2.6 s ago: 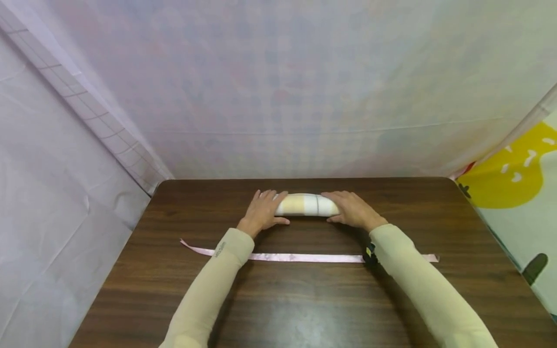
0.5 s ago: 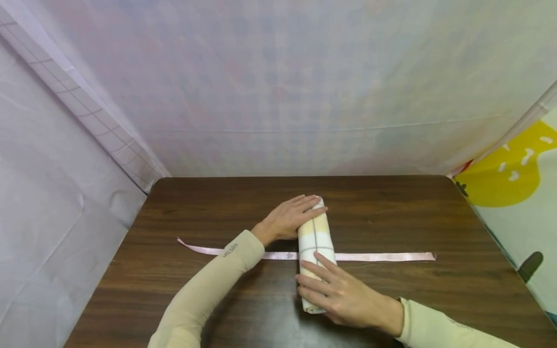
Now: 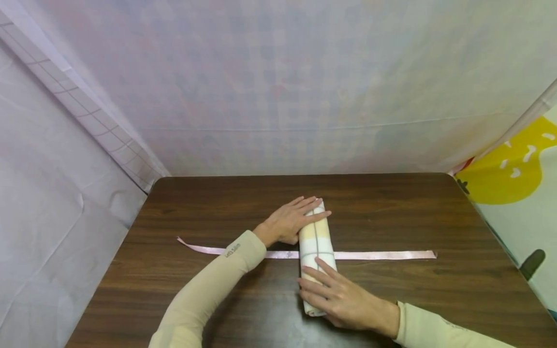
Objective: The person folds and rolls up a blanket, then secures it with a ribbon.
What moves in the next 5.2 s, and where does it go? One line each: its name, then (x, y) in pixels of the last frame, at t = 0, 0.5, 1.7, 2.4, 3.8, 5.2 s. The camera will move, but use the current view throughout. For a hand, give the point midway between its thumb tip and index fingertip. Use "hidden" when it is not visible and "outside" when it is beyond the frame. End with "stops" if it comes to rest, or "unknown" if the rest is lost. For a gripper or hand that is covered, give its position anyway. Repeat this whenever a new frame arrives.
left hand: (320, 222) (320, 225) (317, 223) (294, 231) (279, 244) (289, 232)
right hand: (317, 299) (312, 309) (309, 315) (347, 242) (362, 253) (357, 242)

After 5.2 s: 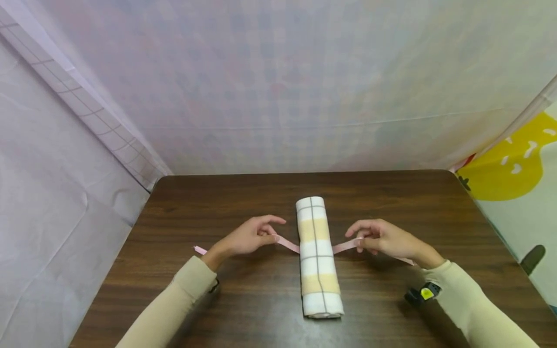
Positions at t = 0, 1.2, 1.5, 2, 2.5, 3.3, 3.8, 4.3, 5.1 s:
pink satin ribbon: (298, 250) (335, 245) (299, 249) (298, 248) (299, 243) (318, 246) (304, 252) (309, 248) (309, 247)
left hand: (290, 229) (304, 224) (295, 231) (293, 222) (303, 213) (308, 215) (303, 215) (299, 213) (308, 207)
right hand: (358, 238) (358, 223) (366, 216) (356, 215) (305, 239) (277, 279) (317, 259) (325, 260) (325, 260)

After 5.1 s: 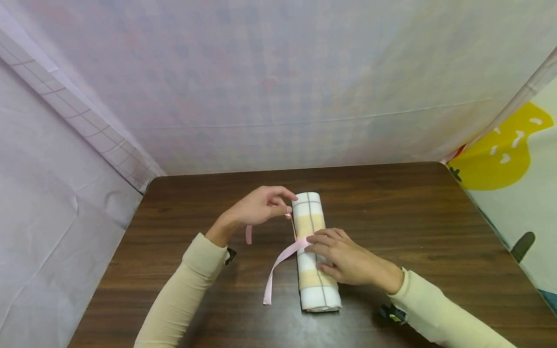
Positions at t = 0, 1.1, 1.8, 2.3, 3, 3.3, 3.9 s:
pink satin ribbon: (302, 244) (300, 239) (338, 252) (313, 240) stops
left hand: (301, 204) (357, 257) (338, 253) (313, 233) stops
right hand: (319, 255) (328, 219) (329, 225) (328, 231) (332, 241) (336, 242) (325, 235)

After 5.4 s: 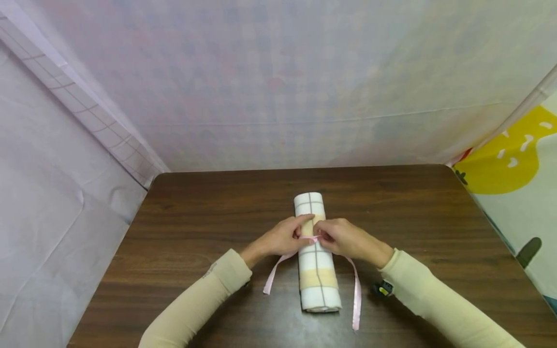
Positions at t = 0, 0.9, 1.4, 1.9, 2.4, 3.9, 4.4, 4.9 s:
right hand: (325, 237) (329, 238) (327, 236) (329, 236) (330, 239) (330, 235) (327, 228) (335, 218)

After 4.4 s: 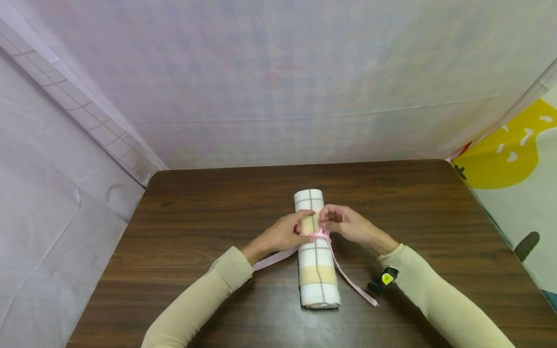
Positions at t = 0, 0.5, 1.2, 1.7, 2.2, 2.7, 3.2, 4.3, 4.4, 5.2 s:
left hand: (321, 224) (321, 224) (309, 223) (311, 226) (310, 228) (304, 230) (299, 231) (300, 236) (300, 236) (306, 242)
right hand: (327, 224) (335, 215) (348, 220) (336, 228) (337, 231) (337, 230) (343, 232) stops

